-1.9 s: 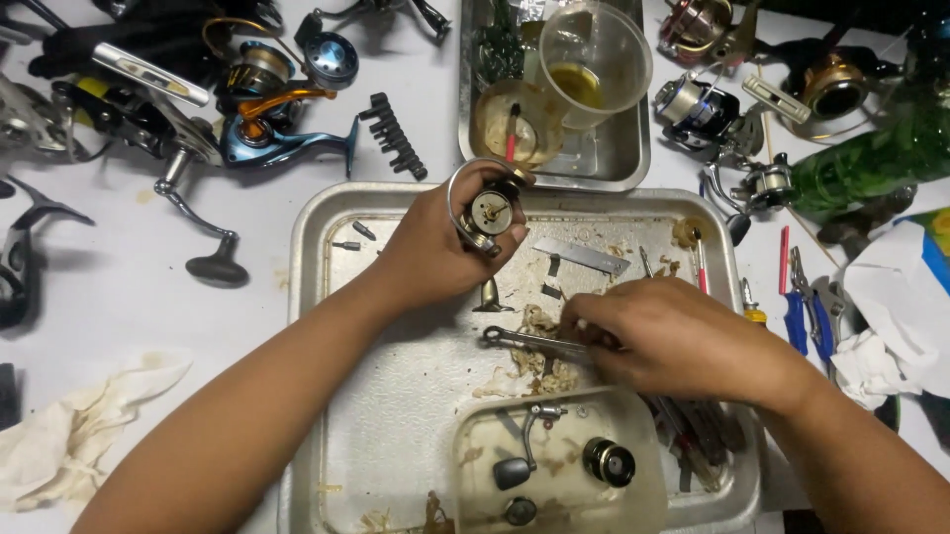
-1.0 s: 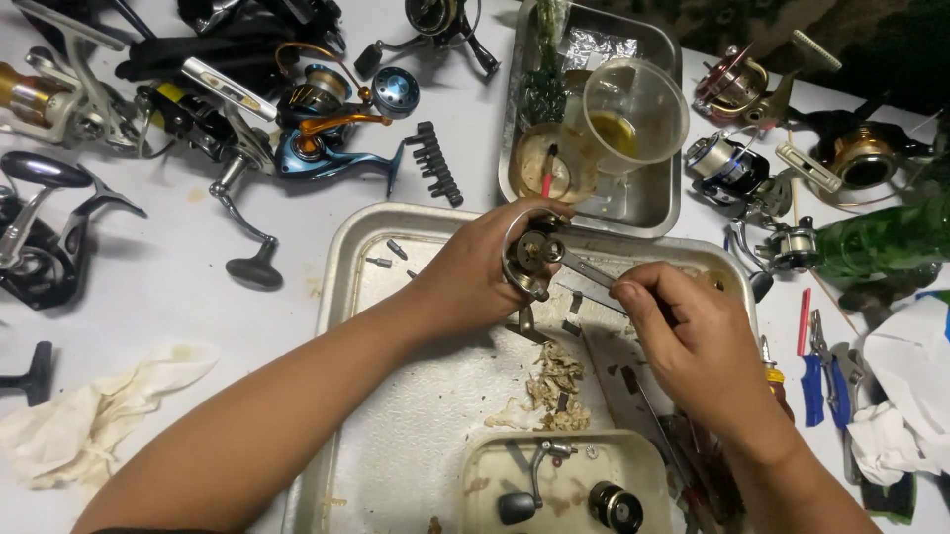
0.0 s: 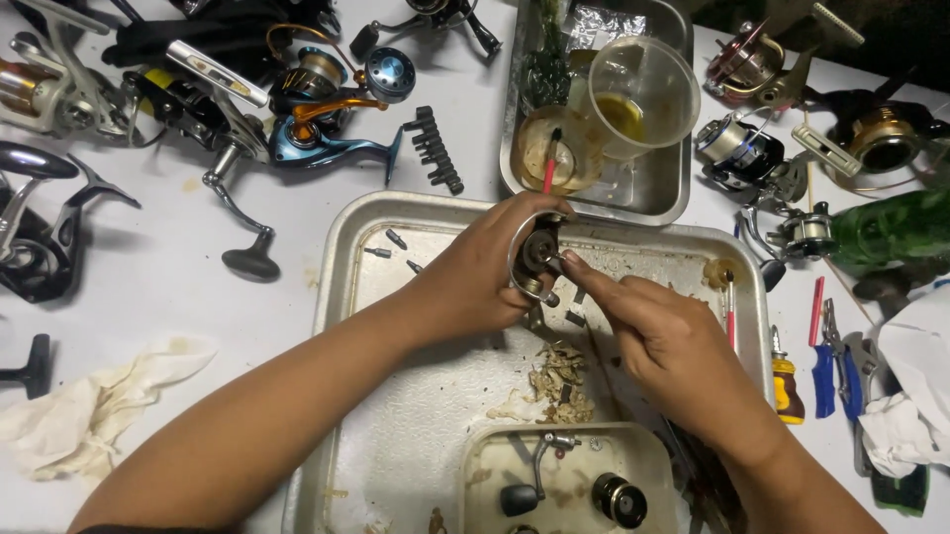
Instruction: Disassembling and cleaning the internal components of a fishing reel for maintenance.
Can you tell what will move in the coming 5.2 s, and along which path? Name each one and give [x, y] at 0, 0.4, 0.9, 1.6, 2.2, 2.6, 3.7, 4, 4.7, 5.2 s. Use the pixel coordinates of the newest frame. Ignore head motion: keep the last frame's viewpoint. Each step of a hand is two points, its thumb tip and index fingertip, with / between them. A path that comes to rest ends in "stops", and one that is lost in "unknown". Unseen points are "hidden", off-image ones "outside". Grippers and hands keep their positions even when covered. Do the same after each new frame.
metal spinning reel body with rotor: [537, 257] [540, 254] [538, 276] [542, 258] [546, 280] [540, 254] [541, 282] [544, 255] [544, 279] [552, 253]
silver combination wrench: [573, 276] [575, 279] [607, 288] [603, 290] [628, 287] [576, 293] [632, 294] [580, 286] [626, 288] [596, 279]
small brass rotor nut: hidden hidden hidden [557, 255] [553, 278] [552, 279] [548, 281] [550, 278] [553, 274] hidden
left hand: [535, 306]/[568, 211] [537, 296]/[573, 200] [532, 311]/[591, 240] [532, 298]/[582, 199] [550, 319]/[606, 238] [546, 295]/[567, 174] [556, 323]/[605, 248] [555, 300]/[580, 177] [534, 309]/[601, 226] [547, 294]/[587, 200]
right hand: [627, 322]/[570, 262] [604, 314]/[575, 267] [609, 296]/[584, 268] [624, 306]/[595, 269] [622, 306]/[593, 278] [583, 325]/[568, 268] [612, 315]/[589, 284] [588, 323]/[575, 274] [620, 304]/[585, 278] [613, 306]/[589, 265]

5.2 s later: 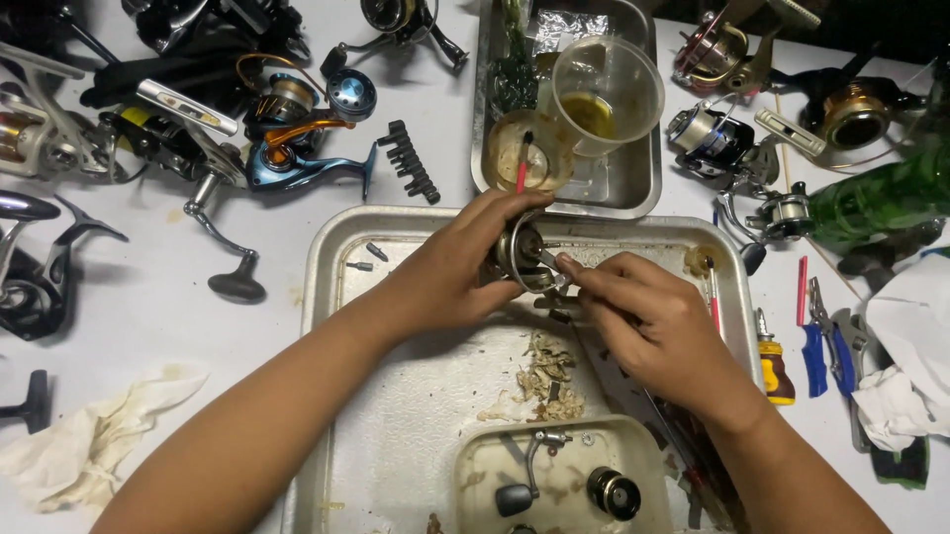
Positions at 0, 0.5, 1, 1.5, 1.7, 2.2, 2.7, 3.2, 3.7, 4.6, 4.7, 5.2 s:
metal spinning reel body with rotor: [524, 254] [522, 276] [521, 268] [503, 231] [496, 225] [528, 280] [537, 300] stops
silver combination wrench: [568, 276] [583, 280] [572, 281] [666, 275] [621, 316] [566, 383] stops
small brass rotor nut: hidden hidden hidden [506, 225] [500, 218] [538, 273] hidden hidden hidden hidden hidden hidden
left hand: [523, 295]/[552, 200] [519, 309]/[570, 222] [520, 314]/[566, 204] [517, 275]/[512, 179] [517, 262]/[506, 175] [523, 315]/[559, 237] [527, 335]/[569, 264] stops
right hand: [590, 301]/[562, 262] [602, 299]/[573, 274] [587, 305]/[562, 277] [665, 298]/[657, 263] [645, 330]/[627, 313] [597, 346]/[590, 334] [562, 309]/[564, 284] [558, 310]/[567, 286] [555, 296]/[575, 285] [558, 302]/[573, 285] [554, 300]/[578, 285] [562, 303]/[579, 282]

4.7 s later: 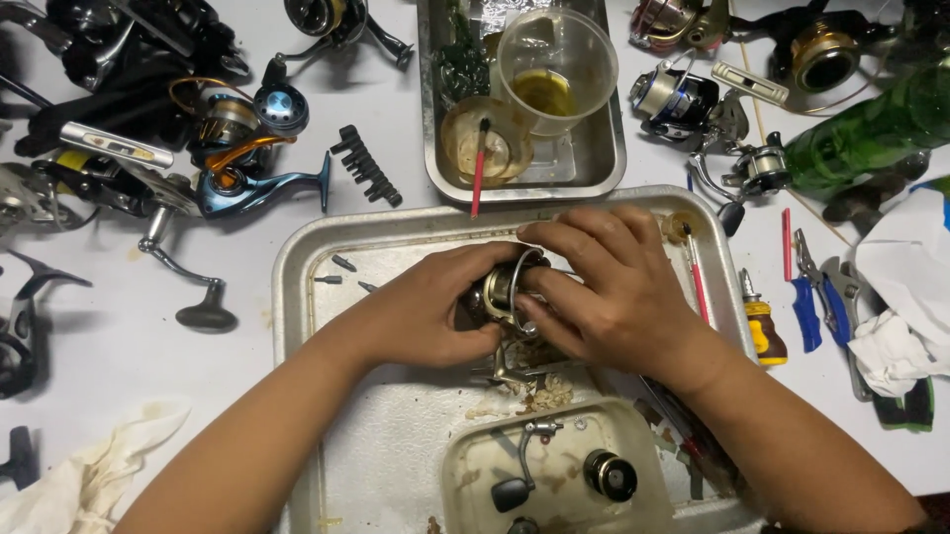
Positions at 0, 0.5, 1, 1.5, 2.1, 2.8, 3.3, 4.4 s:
metal spinning reel body with rotor: [502, 294] [500, 293] [499, 294] [494, 279] [482, 266] [486, 268] [487, 263] [435, 320]
small brass rotor nut: hidden hidden hidden [594, 275] [623, 372] [643, 343] [641, 391] [619, 227]
left hand: [497, 330]/[530, 254] [499, 329]/[532, 249] [498, 329]/[529, 254] [496, 313]/[525, 237] [495, 306]/[510, 214] [490, 309]/[511, 230] [486, 301]/[508, 214] [425, 343]/[446, 281]
right hand: [516, 290]/[539, 272] [525, 292]/[539, 269] [525, 289]/[536, 275] [595, 274]/[616, 250] [689, 399]/[662, 399] [661, 343]/[656, 346] [664, 402]/[658, 404] [635, 225]/[645, 227]

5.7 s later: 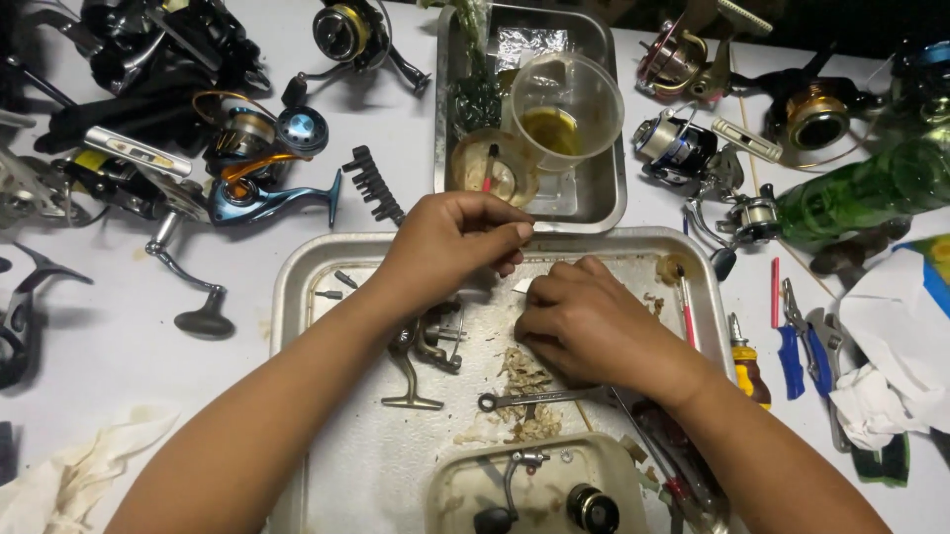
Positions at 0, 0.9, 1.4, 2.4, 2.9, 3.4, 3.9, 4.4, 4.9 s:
small brass rotor nut: [530, 225] [550, 254] [552, 250] [552, 244] [553, 248] [557, 249] [551, 251] [559, 252] [561, 250]
left hand: [524, 232]/[528, 221] [540, 256]/[552, 239] [546, 253]/[551, 224] [543, 241]/[547, 235] [551, 256]/[552, 251] [555, 256]/[559, 253] [547, 251]/[545, 254] [553, 249]/[559, 254] [548, 244]/[554, 246]
right hand: [532, 341]/[532, 337] [556, 269]/[551, 270] [561, 257]/[565, 244] [563, 261]/[561, 246] [558, 262]/[564, 247] [553, 269]/[565, 243] [545, 264]/[555, 242] [568, 255]/[568, 246] [571, 255]/[573, 249]

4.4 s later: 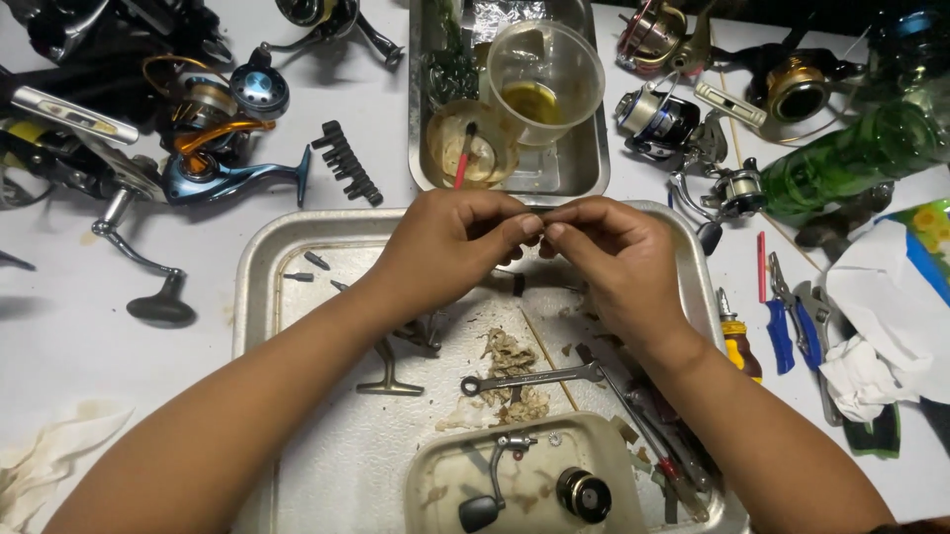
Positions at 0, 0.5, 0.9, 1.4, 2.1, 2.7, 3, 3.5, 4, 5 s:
small brass rotor nut: [540, 221] [542, 218] [549, 223] [551, 232] [555, 245] [553, 245] [555, 246] [554, 243] [557, 238] [559, 249]
left hand: [533, 216]/[540, 223] [528, 211]/[534, 217] [535, 220]/[539, 219] [541, 232]/[542, 224] [548, 248]/[549, 239] [544, 249]/[544, 242] [547, 250]/[549, 241] [546, 246]/[547, 238] [544, 236]/[547, 232] [553, 252]/[556, 246]
right hand: [549, 226]/[549, 217] [552, 223]/[554, 217] [564, 221]/[558, 220] [564, 227]/[557, 226] [570, 236]/[560, 242] [562, 239]/[553, 242] [562, 239]/[554, 246] [562, 240]/[553, 240] [564, 236]/[564, 229] [567, 244]/[564, 246]

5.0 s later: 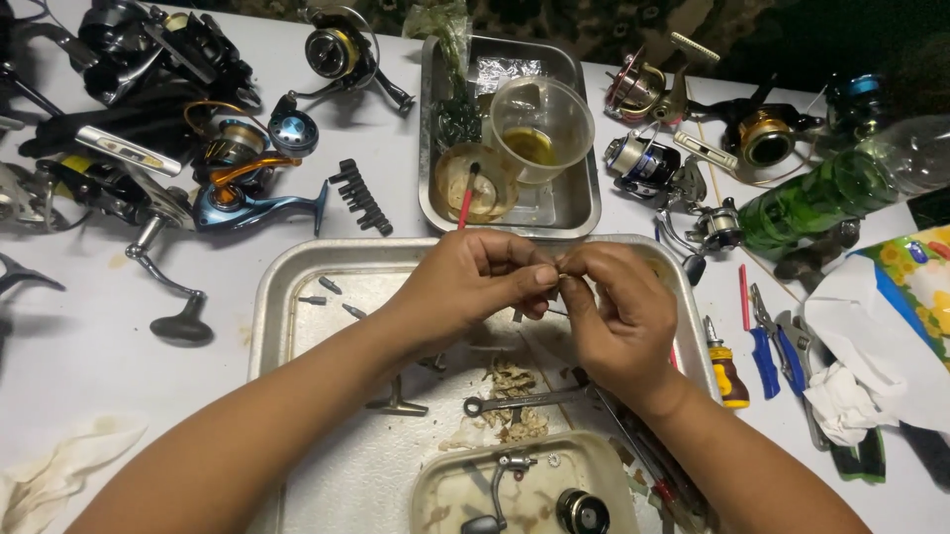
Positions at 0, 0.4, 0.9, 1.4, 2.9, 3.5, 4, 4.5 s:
small brass rotor nut: [558, 274] [557, 273] [553, 266] [546, 258] [559, 253] [552, 263] [552, 259] [557, 256]
left hand: [553, 277]/[555, 272] [551, 274]/[552, 269] [549, 270]/[549, 263] [542, 263]/[540, 256] [544, 257]/[547, 252] [552, 268]/[580, 228] [549, 253]/[585, 213] [549, 257]/[592, 230]
right hand: [565, 270]/[563, 272] [568, 269]/[562, 270] [559, 264]/[558, 263] [550, 259]/[547, 258] [570, 262]/[560, 255] [553, 261]/[539, 258] [556, 271]/[539, 267] [556, 261]/[536, 256]

